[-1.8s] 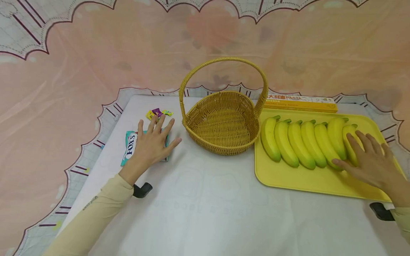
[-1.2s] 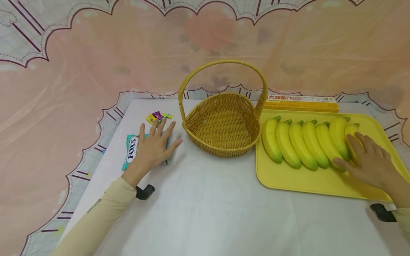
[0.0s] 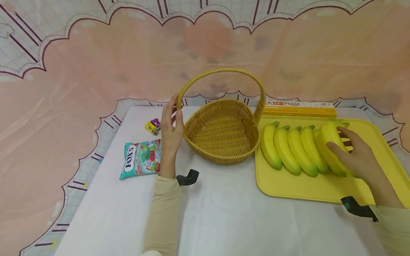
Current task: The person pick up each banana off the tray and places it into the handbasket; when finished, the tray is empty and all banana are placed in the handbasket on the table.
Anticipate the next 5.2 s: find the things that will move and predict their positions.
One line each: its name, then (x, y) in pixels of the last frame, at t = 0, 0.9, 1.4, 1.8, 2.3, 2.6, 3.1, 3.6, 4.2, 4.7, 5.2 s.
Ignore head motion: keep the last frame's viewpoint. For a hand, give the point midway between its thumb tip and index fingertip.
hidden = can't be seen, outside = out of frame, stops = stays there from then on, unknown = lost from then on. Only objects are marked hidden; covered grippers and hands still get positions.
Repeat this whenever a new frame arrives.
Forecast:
yellow banana: (335, 146) (240, 135) (212, 143) (207, 145) stops
yellow banana: (337, 142) (337, 142) (337, 142) (337, 142) (337, 142) (337, 142) (338, 141) (338, 141) (335, 139) (309, 145) (273, 144)
right hand: (329, 135) (230, 124) (200, 133) (194, 130) (239, 126) (275, 126) (319, 128) (334, 131) (330, 129) (304, 139) (268, 141)

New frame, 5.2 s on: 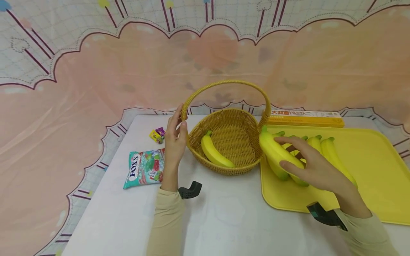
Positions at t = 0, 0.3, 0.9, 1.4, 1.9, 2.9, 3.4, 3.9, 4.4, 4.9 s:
yellow banana: (279, 154) (254, 143) (225, 138) (220, 148) stops
yellow banana: (335, 159) (335, 159) (335, 159) (335, 159) (335, 159) (335, 159) (333, 159) (323, 158) (292, 153) (259, 146)
right hand: (273, 151) (248, 142) (217, 134) (209, 139) (220, 133) (311, 137) (324, 146) (316, 145) (284, 148) (252, 143)

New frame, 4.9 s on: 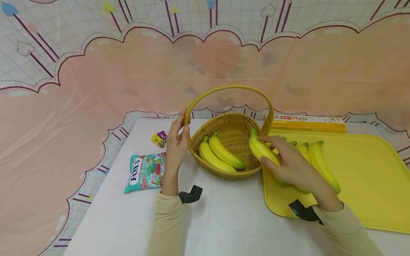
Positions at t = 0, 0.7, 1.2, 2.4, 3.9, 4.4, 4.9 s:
yellow banana: (264, 152) (239, 143) (232, 147) (235, 146) stops
yellow banana: (322, 165) (322, 165) (322, 165) (322, 165) (316, 160) (292, 159) (247, 147)
right hand: (255, 148) (222, 130) (217, 133) (262, 138) (310, 152) (284, 153) (238, 141)

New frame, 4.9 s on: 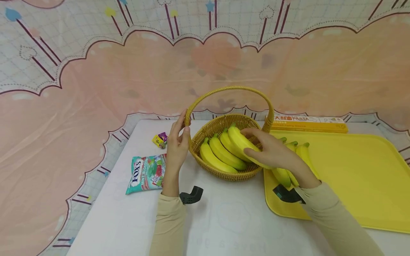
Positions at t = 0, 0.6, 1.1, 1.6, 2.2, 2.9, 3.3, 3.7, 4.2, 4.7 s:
yellow banana: (247, 147) (212, 152) (214, 156) stops
yellow banana: (305, 157) (305, 157) (305, 157) (305, 157) (305, 157) (311, 160) (297, 155) (272, 146) (241, 143) (223, 147)
right hand: (238, 141) (205, 152) (213, 149) (258, 141) (298, 153) (299, 156) (286, 156) (263, 145) (230, 135) (210, 140)

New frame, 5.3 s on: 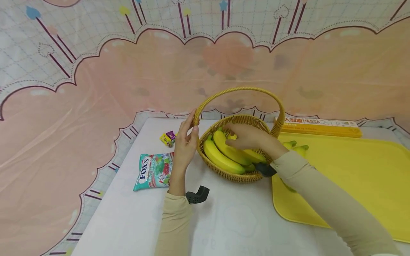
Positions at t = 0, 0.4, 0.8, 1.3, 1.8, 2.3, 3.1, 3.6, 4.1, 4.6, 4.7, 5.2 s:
yellow banana: (314, 180) (314, 180) (314, 180) (306, 173) (308, 173) (300, 166) (269, 152) (252, 144) (242, 145) stops
right hand: (220, 135) (245, 139) (281, 146) (296, 158) (299, 160) (292, 162) (262, 147) (243, 134) (231, 135) (232, 135) (236, 135) (267, 140)

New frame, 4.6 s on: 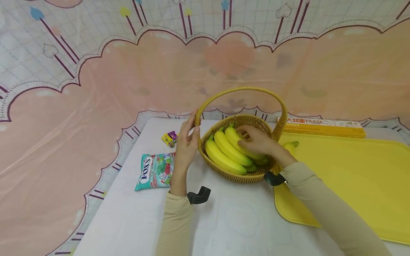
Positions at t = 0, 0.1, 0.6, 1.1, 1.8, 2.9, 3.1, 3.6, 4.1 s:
yellow banana: (288, 149) (288, 149) (288, 149) (287, 166) (294, 168) (265, 138) (259, 136) (254, 136) (253, 138)
right hand: (233, 136) (237, 135) (269, 140) (281, 149) (289, 154) (259, 126) (251, 123) (243, 124) (244, 127)

